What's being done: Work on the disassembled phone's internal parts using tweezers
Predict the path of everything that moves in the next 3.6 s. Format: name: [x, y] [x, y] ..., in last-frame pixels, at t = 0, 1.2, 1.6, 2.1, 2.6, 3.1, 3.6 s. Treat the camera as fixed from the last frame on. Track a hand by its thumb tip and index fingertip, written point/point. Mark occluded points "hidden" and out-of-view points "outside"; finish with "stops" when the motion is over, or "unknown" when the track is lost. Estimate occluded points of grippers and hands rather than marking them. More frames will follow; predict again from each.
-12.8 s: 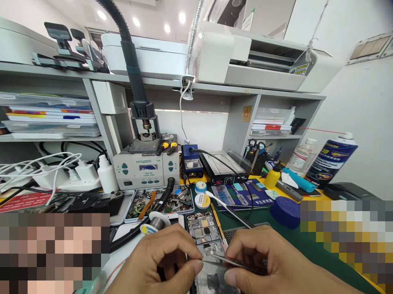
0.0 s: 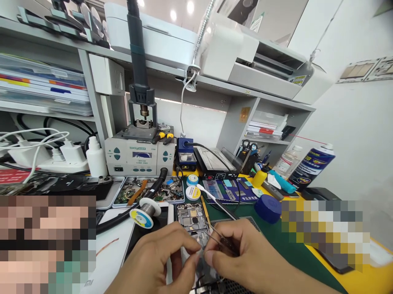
metal tweezers: [222, 241] [207, 240] [207, 245] stops
left hand: [192, 254]/[201, 266] [206, 236]/[195, 251] [200, 234]/[197, 249] [197, 237]/[196, 250] [196, 238]/[193, 254] [201, 229]/[192, 252] [200, 232]/[190, 253]
right hand: [207, 263]/[211, 265] [207, 245]/[222, 279] [207, 252]/[206, 274] [208, 253]/[209, 276] [208, 249]/[204, 263] [208, 251]/[209, 261] [207, 250]/[210, 265]

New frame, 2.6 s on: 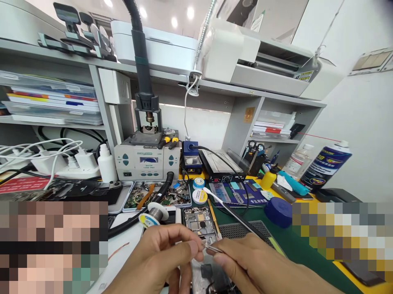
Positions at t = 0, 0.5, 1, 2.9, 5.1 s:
metal tweezers: [214, 250] [213, 249] [213, 251] [221, 241] [275, 231]
left hand: [204, 244]/[201, 260] [208, 234]/[200, 258] [208, 238]/[198, 259] [201, 233]/[197, 255] [232, 233]/[227, 253]
right hand: [217, 255]/[213, 269] [217, 258]/[219, 268] [215, 256]/[220, 272] [228, 248]/[209, 231] [256, 233]/[246, 233]

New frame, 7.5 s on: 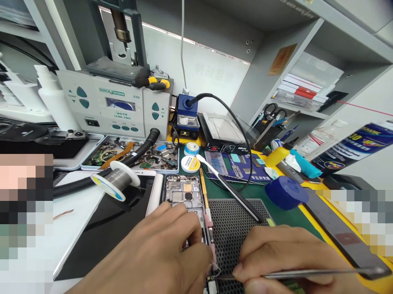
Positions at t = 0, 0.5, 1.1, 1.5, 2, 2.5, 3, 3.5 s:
metal tweezers: [298, 274] [264, 239] [268, 239] [270, 223] [266, 228] [250, 252] [246, 263] [244, 256]
left hand: [191, 251]/[198, 268] [200, 243]/[200, 267] [199, 243]/[204, 266] [196, 243]/[216, 270] [169, 191]/[187, 190] [175, 195]/[190, 214] [179, 204]/[190, 225] [180, 205]/[193, 220]
right hand: [242, 283]/[231, 273] [235, 259]/[243, 270] [237, 256]/[235, 262] [248, 222]/[239, 235] [239, 239]/[235, 237] [215, 274]/[215, 258] [201, 286]/[194, 279] [201, 273]/[200, 268]

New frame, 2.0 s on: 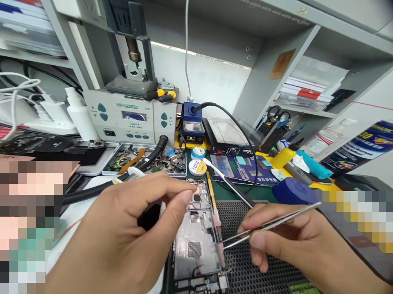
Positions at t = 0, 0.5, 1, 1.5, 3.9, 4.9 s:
metal tweezers: [270, 225] [255, 247] [252, 257] [249, 250] [270, 240] [269, 237]
left hand: [181, 192]/[196, 191] [186, 196]/[200, 212] [190, 203]/[200, 222] [191, 205]/[203, 218] [195, 260]/[218, 277] [204, 254]/[210, 277]
right hand: [245, 235]/[242, 235] [224, 267]/[223, 252] [212, 278]/[206, 269] [212, 266]/[211, 261] [248, 281]/[248, 260] [251, 278]/[251, 252]

